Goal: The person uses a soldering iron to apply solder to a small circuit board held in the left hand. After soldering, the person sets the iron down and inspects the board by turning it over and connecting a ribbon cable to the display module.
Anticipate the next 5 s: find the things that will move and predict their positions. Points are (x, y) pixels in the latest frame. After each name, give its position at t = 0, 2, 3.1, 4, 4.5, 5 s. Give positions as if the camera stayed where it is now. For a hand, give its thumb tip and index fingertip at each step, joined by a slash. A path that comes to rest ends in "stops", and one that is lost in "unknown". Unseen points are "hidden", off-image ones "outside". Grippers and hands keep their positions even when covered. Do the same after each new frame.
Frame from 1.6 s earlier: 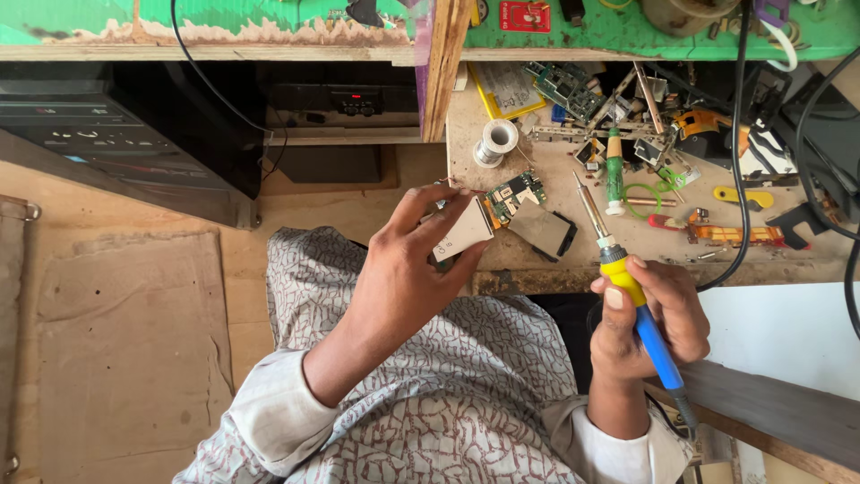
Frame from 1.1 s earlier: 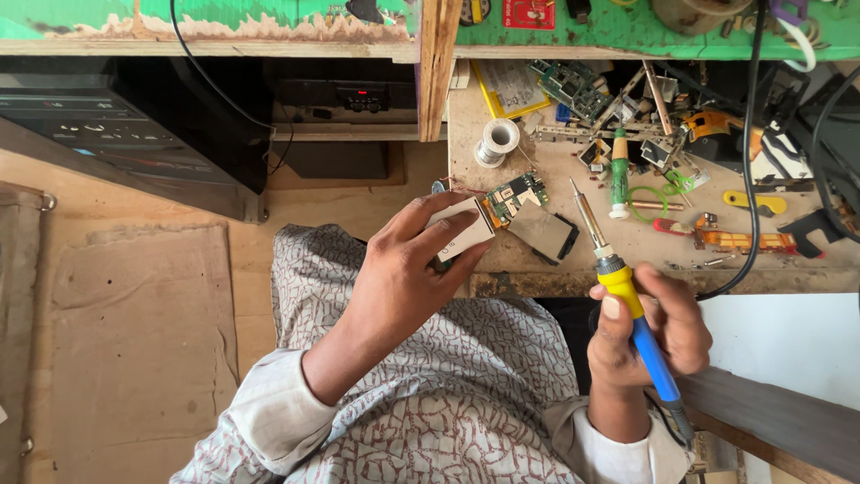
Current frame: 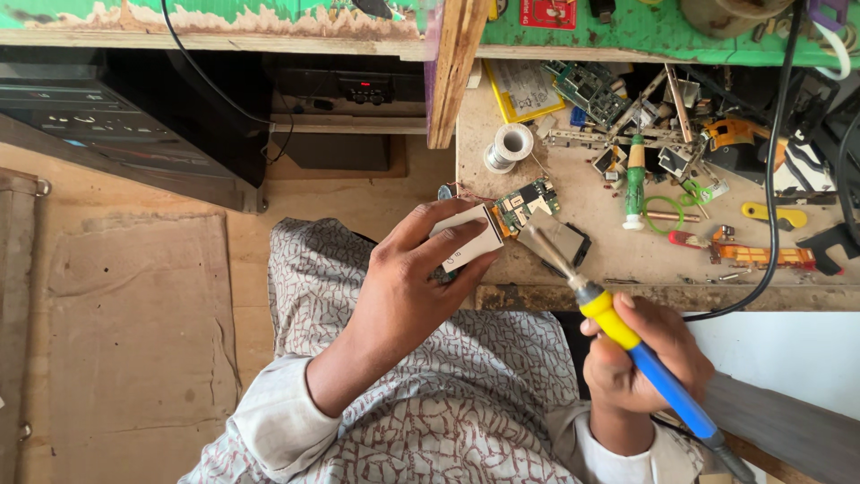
blue and yellow soldering iron: (633, 344) (572, 330) (572, 330) (581, 331) (586, 334) (589, 338)
right hand: (608, 346)/(626, 299) (555, 299)/(556, 286) (555, 297)/(555, 286) (567, 302)/(565, 288) (572, 304)/(571, 290) (573, 312)/(574, 293)

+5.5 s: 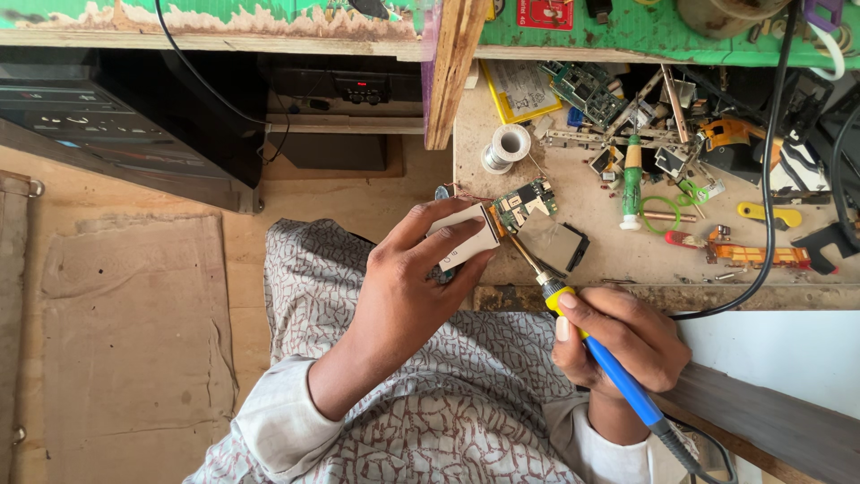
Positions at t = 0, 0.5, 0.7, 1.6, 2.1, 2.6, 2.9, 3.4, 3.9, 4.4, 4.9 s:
blue and yellow soldering iron: (587, 336) (662, 335) (622, 334) (595, 329) stops
right hand: (569, 310)/(572, 294) (636, 311)/(647, 277) (601, 319)/(608, 280) (577, 313)/(583, 286) (577, 312)/(586, 285) (575, 313)/(584, 286) stops

